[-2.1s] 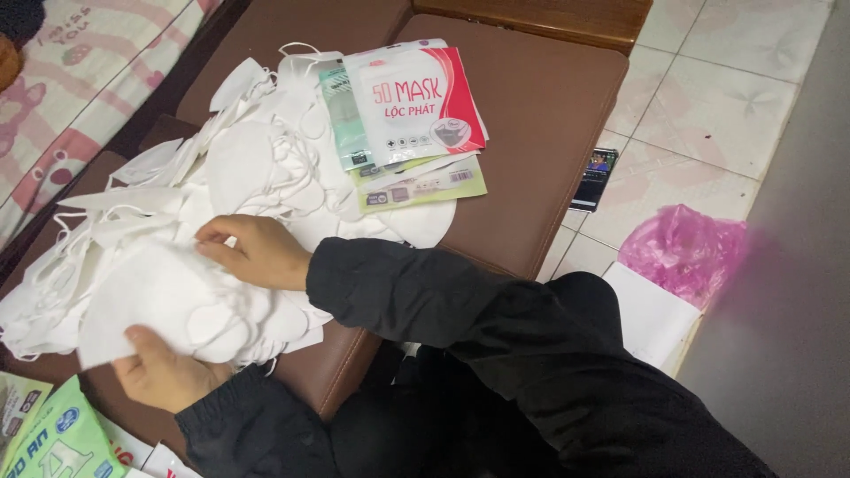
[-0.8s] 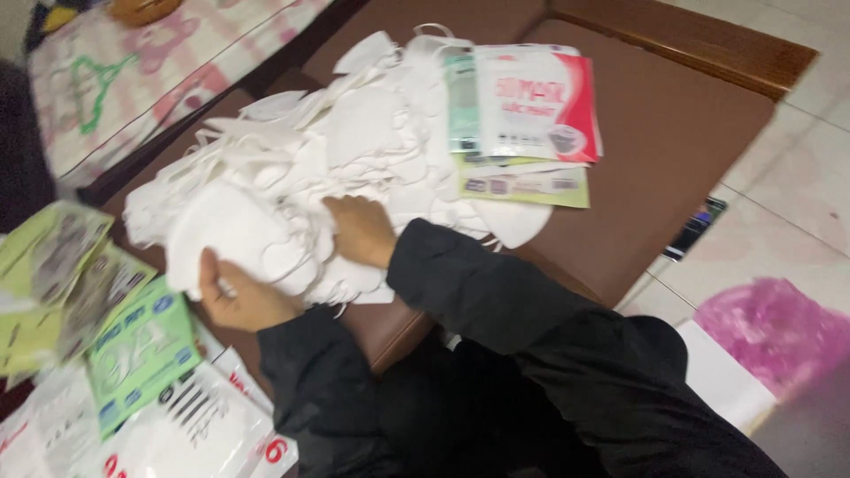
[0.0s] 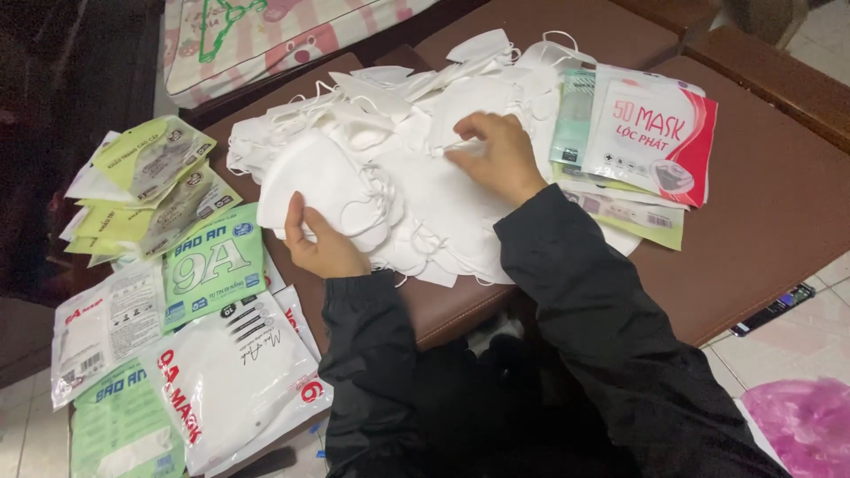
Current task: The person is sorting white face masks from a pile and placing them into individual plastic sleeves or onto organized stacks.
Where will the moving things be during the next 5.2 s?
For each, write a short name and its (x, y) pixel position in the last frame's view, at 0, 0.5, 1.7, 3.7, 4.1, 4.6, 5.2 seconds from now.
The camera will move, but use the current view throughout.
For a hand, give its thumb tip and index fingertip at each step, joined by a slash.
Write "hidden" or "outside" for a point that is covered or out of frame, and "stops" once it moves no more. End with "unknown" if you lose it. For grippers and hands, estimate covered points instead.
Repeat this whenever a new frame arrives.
stack of white face masks: (325, 194) (329, 191) (404, 207) (390, 181) (387, 178) (371, 192) (372, 186)
black smartphone: (774, 308) (774, 308) (774, 308) (774, 308) (766, 312) (789, 305) (806, 294)
left hand: (307, 208)/(297, 194) (312, 207)/(306, 191) (379, 207)/(368, 200) (336, 251)/(339, 250) (362, 193)/(365, 195) (352, 202)/(354, 199) (353, 195)/(357, 204)
right hand: (455, 156)/(457, 130) (463, 187)/(468, 164) (457, 170)/(450, 148) (742, 338)/(794, 316) (696, 305)/(768, 305) (671, 255)/(746, 242) (721, 311)/(815, 322)

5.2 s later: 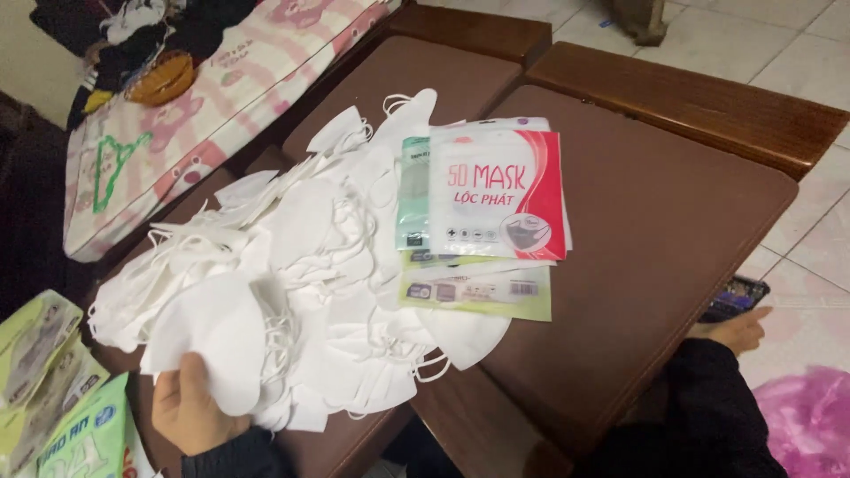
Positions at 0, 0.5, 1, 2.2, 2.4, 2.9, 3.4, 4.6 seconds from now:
stack of white face masks: (212, 339) (212, 330) (210, 322) (181, 336) (179, 341) (172, 367) (227, 358) (126, 358)
black smartphone: (734, 297) (738, 293) (711, 314) hidden hidden hidden hidden hidden
white face mask: hidden hidden hidden (308, 357) (306, 361) (201, 375) (206, 355) (176, 261)
left hand: (188, 360)/(196, 367) (191, 352)/(199, 361) (192, 342)/(123, 334) (158, 358)/(152, 344) (162, 359)/(155, 345) (120, 378)/(163, 340) (171, 361)/(195, 335) (88, 389)/(108, 373)
right hand: (660, 333)/(752, 328) (690, 315)/(784, 326) (783, 248)/(798, 259) (315, 393)/(300, 344) (314, 353)/(310, 328) (197, 340)/(193, 328) (189, 330)/(193, 312) (237, 283)/(231, 269)

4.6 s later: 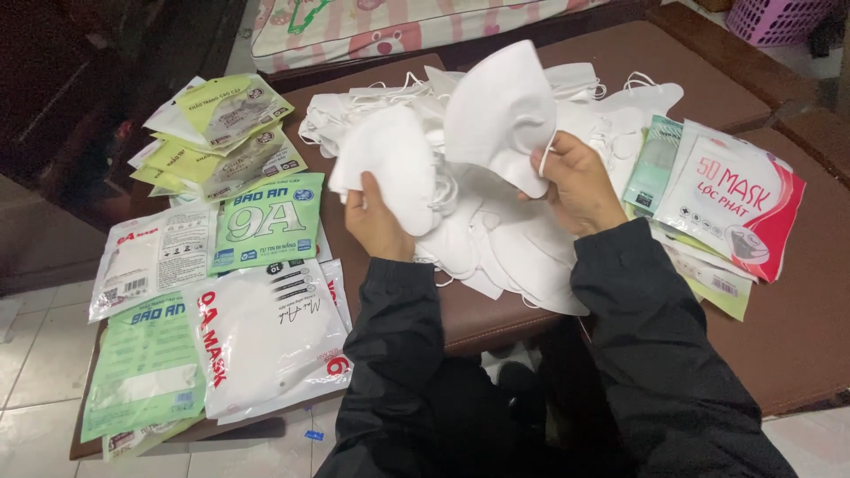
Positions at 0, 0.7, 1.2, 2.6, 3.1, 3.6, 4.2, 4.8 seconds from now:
stack of white face masks: (392, 166) (378, 157) (363, 163) (468, 186) (469, 206) (484, 211) (486, 199) (462, 192)
white face mask: hidden hidden (488, 215) (540, 159) (486, 179) (496, 212) hidden hidden
white face mask: hidden hidden hidden hidden hidden (558, 130) (558, 130) (547, 145)
left hand: (363, 172)/(367, 170) (347, 172)/(354, 170) (329, 179)/(335, 176) (442, 178)/(441, 176) (462, 185)/(467, 185) (459, 184)/(474, 188) (460, 176)/(454, 172) (426, 183)/(409, 159)
right hand: (535, 155)/(530, 142) (478, 198)/(473, 186) (474, 237)/(447, 203) (567, 136)/(574, 126) (486, 197)/(487, 138) (515, 167)/(520, 163) (556, 165)/(567, 142) (564, 158)/(588, 132)

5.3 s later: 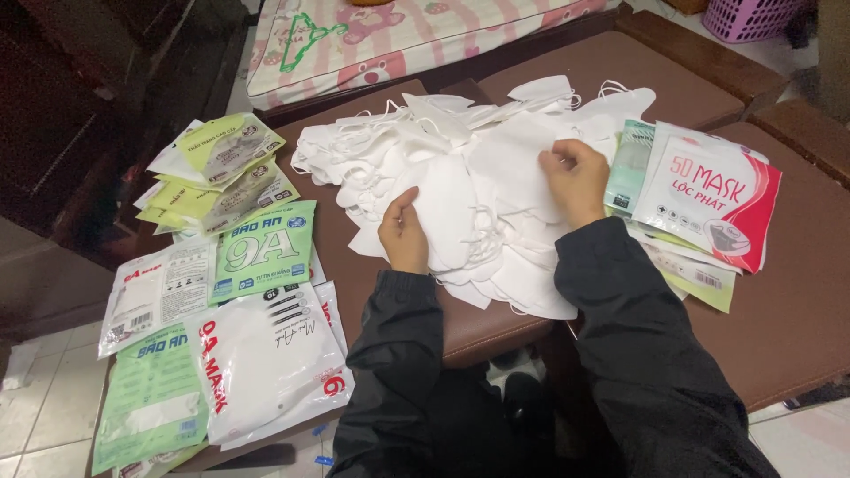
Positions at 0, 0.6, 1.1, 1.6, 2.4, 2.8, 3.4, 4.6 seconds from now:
stack of white face masks: (441, 210) (440, 205) (457, 225) (399, 190) (385, 195) (462, 213) (392, 192) (463, 212)
white face mask: (515, 159) (506, 152) (471, 192) hidden hidden hidden hidden hidden
white face mask: hidden hidden (512, 149) (512, 149) (499, 171) (465, 195) hidden hidden
white face mask: hidden hidden hidden hidden hidden hidden (508, 157) (470, 198)
left hand: (405, 205)/(414, 187) (407, 196)/(407, 185) (427, 199)/(423, 184) (368, 200)/(361, 191) (371, 204)/(366, 193) (421, 195)/(422, 195) (366, 197)/(372, 209) (410, 195)/(419, 203)
right hand: (545, 157)/(551, 148) (532, 149)/(538, 147) (454, 215)/(446, 197) (467, 216)/(482, 177) (538, 153)/(539, 146) (510, 164)/(510, 159) (473, 222)/(484, 192) (510, 164)/(511, 158)

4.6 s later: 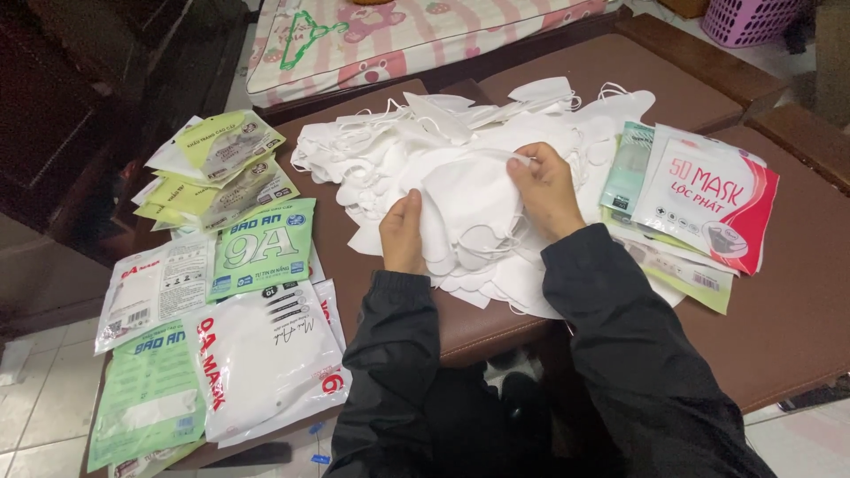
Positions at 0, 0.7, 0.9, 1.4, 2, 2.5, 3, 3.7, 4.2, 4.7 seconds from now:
stack of white face masks: (465, 210) (437, 197) (439, 202) (461, 224) (418, 193) (424, 194) (446, 199) (437, 204) (441, 205) (443, 211)
white face mask: hidden (553, 143) (512, 170) (468, 213) hidden hidden hidden hidden hidden hidden
white face mask: hidden hidden hidden (529, 139) (512, 164) (518, 164) (455, 179) hidden hidden hidden
white face mask: hidden hidden hidden hidden hidden hidden (522, 153) (513, 162) (483, 161) (450, 191)
left hand: (412, 192)/(421, 201) (396, 196)/(408, 199) (410, 197)/(399, 184) (429, 199)/(430, 200) (380, 197)/(383, 196) (389, 195)/(387, 192) (429, 198)/(423, 192) (400, 196)/(397, 196) (411, 197)/(407, 195) (407, 191)/(421, 197)
right hand: (513, 163)/(514, 157) (607, 123)/(610, 118) (556, 136)/(560, 132) (503, 168)/(503, 165) (525, 183)/(545, 158) (533, 163)/(553, 136) (441, 222)/(439, 189) (526, 182)/(554, 149) (492, 178)/(495, 162) (445, 217)/(447, 198)

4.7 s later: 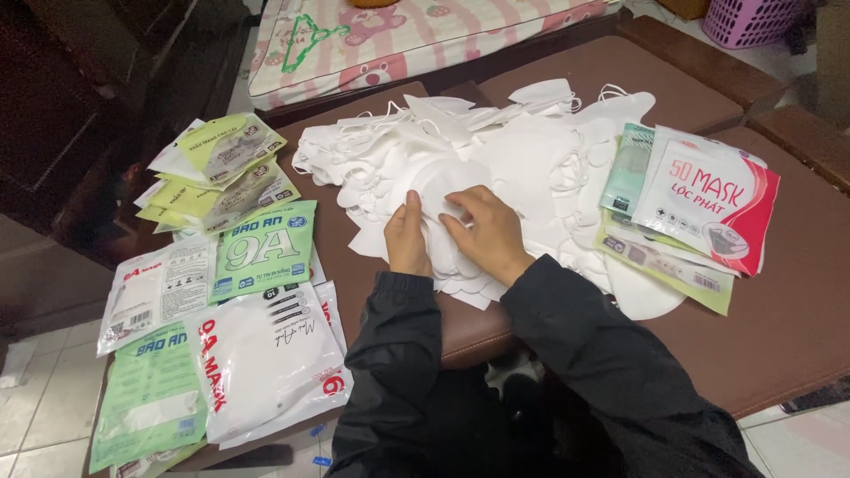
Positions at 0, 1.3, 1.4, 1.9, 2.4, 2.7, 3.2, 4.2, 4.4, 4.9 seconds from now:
stack of white face masks: (445, 212) (457, 208) (457, 208) (458, 210) (461, 215) (458, 219) (442, 204) (383, 201) (381, 202) (436, 223)
white face mask: hidden hidden hidden hidden hidden hidden hidden (461, 217) (456, 220) (439, 207)
left hand: (408, 194)/(423, 199) (441, 203)/(447, 207) (438, 203)/(445, 206) (430, 200)/(440, 208) (457, 211)/(449, 208) (447, 204)/(440, 201) (424, 197)/(419, 192) (365, 211)/(329, 201) (366, 218)/(373, 206) (391, 209)/(397, 206)
right hand: (447, 219)/(449, 200) (475, 200)/(482, 157) (475, 198)/(482, 158) (470, 200)/(481, 160) (475, 196)/(481, 161) (514, 181)/(523, 149) (544, 166)/(556, 140) (478, 207)/(493, 186) (470, 223)/(485, 199) (475, 192)/(478, 191)

